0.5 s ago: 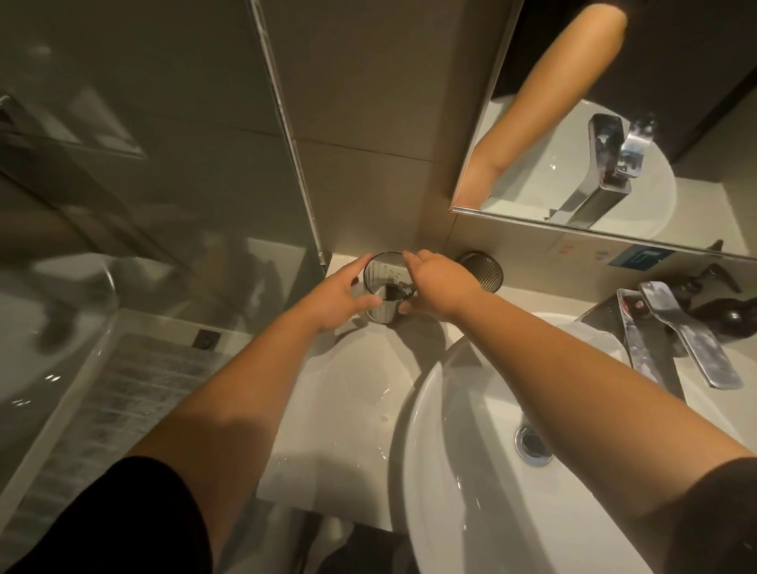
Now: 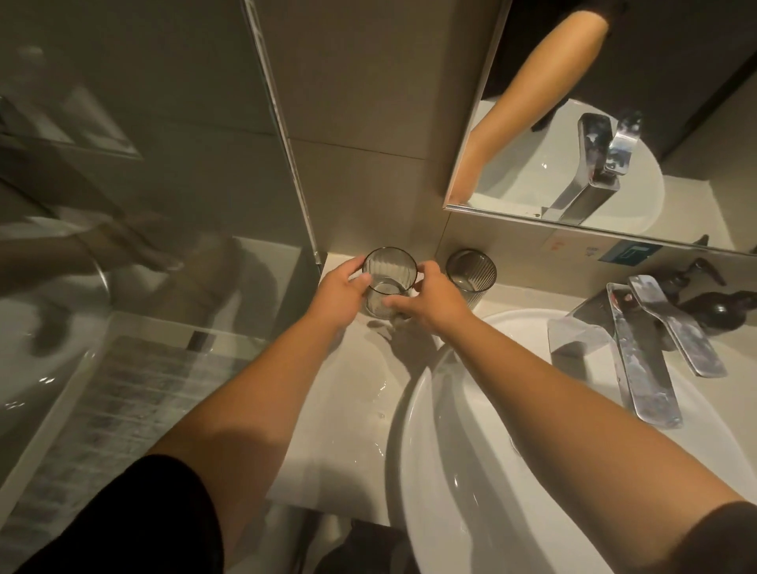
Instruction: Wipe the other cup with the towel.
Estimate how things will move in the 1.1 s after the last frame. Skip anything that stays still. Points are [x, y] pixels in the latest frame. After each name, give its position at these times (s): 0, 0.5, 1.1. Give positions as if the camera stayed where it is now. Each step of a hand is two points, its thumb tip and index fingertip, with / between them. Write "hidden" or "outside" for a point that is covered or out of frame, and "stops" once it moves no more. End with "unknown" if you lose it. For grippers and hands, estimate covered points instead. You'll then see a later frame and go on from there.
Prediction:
ribbed smoky glass cup: [388, 281] [390, 280] [397, 266]
left hand: [365, 280]/[381, 260] [363, 265]/[370, 269] [369, 255]/[373, 250]
right hand: [380, 302]/[410, 274] [392, 296]/[411, 262] [395, 278]/[418, 263]

